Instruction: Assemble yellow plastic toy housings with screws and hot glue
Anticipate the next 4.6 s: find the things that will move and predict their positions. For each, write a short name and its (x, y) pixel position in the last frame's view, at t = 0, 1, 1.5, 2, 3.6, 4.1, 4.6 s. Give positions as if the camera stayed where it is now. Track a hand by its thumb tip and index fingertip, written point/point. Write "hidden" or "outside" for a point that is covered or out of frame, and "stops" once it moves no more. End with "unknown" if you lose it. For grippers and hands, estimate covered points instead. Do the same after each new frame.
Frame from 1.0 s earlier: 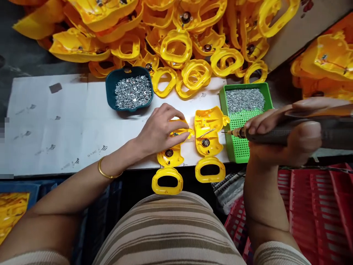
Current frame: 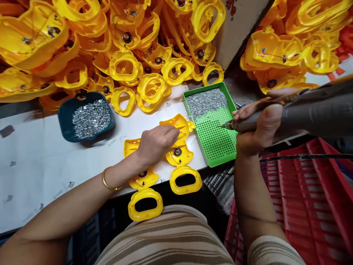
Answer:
grey electric screwdriver: (260, 117) (275, 91) (257, 96) (225, 105) hidden hidden (245, 122)
yellow toy housing with ring handle: (179, 152) (177, 152) (178, 151) (179, 150) (178, 150) (180, 150) (170, 151)
left hand: (176, 132)/(176, 135) (173, 132)/(172, 135) (173, 132)/(172, 136) (172, 131)/(174, 133) (173, 130)/(174, 136) (175, 130)/(176, 135) (162, 149)/(165, 135)

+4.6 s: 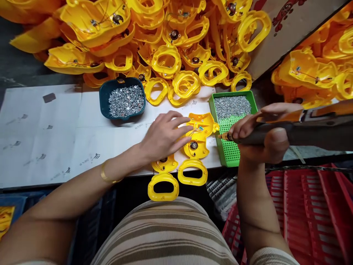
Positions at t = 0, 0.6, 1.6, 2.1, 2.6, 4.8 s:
grey electric screwdriver: (298, 130) (299, 167) (287, 186) (289, 170) (250, 190) (268, 150)
left hand: (188, 143)/(191, 131) (144, 105)/(143, 95) (135, 102)/(130, 101) (152, 124)/(154, 118) (190, 166)/(194, 151) (196, 181)/(199, 167)
right hand: (273, 129)/(268, 111) (268, 170)/(256, 143) (248, 179)/(244, 159) (235, 166)/(243, 147) (267, 197)/(249, 175) (217, 144)/(218, 135)

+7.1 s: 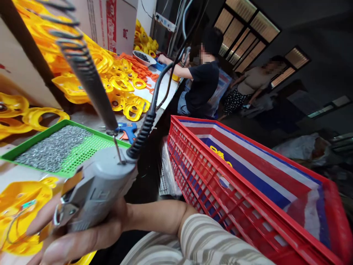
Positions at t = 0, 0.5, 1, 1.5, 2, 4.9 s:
grey electric screwdriver: hidden (159, 151) (138, 168) (139, 167) (133, 152) (128, 175)

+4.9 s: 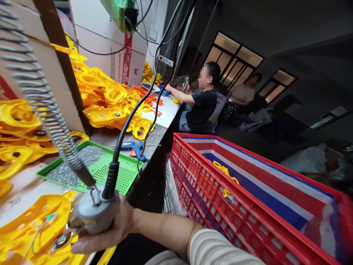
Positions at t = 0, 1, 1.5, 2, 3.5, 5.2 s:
grey electric screwdriver: (95, 212) (93, 213) (133, 179) (190, 132) (167, 137) (172, 116)
yellow toy housing with ring handle: outside outside outside outside (84, 216) (97, 231)
right hand: (51, 255)/(73, 229) (61, 256)/(71, 230) unknown

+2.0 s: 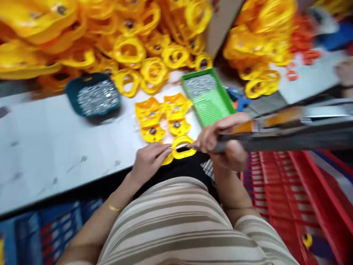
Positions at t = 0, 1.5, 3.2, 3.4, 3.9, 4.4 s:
grey electric screwdriver: (284, 135) (249, 118) (280, 100) (215, 128) (210, 132) (269, 112)
yellow toy housing with ring handle: (153, 130) (162, 127) (164, 138) stops
left hand: (170, 151)/(173, 147) (178, 148)/(172, 138) unknown
right hand: (228, 138)/(199, 145) (236, 122)/(210, 131) (242, 124)/(219, 118) (193, 143)/(182, 132) (188, 145)/(183, 134) (224, 134)/(220, 118)

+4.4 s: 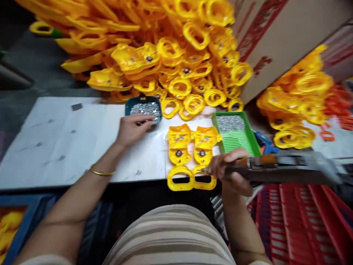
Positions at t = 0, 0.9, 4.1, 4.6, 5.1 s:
grey electric screwdriver: (281, 169) (244, 155) hidden (253, 156) (236, 147)
yellow toy housing with ring handle: (180, 155) (180, 155) (177, 142) (172, 142) (169, 136)
right hand: (231, 176)/(230, 158) (231, 158)/(224, 143) unknown

